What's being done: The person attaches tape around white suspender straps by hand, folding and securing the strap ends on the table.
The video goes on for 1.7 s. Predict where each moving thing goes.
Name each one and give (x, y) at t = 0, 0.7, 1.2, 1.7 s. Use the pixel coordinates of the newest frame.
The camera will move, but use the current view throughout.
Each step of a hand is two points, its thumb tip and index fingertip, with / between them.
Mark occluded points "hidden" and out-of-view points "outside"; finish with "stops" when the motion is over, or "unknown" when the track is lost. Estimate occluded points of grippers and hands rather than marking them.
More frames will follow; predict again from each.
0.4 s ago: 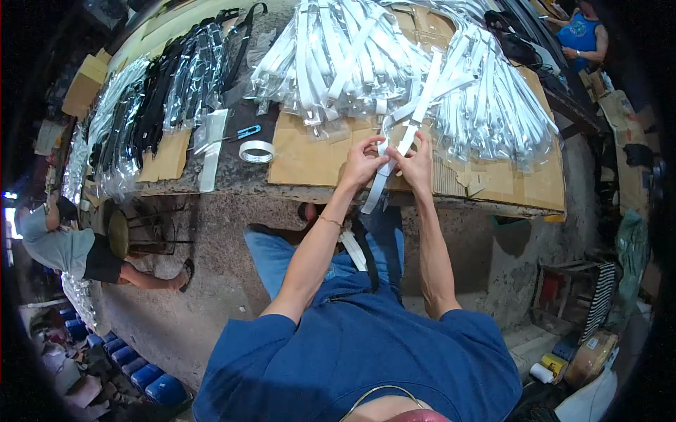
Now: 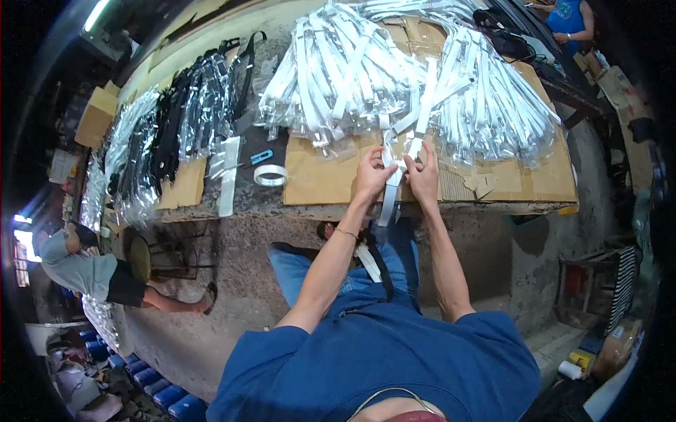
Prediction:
left hand: (397, 167)/(385, 149) (393, 164)/(376, 149) (394, 169)/(379, 144) (378, 163)/(377, 147)
right hand: (405, 158)/(422, 144) (416, 161)/(420, 159) (416, 160)/(419, 160) (395, 176)/(393, 162)

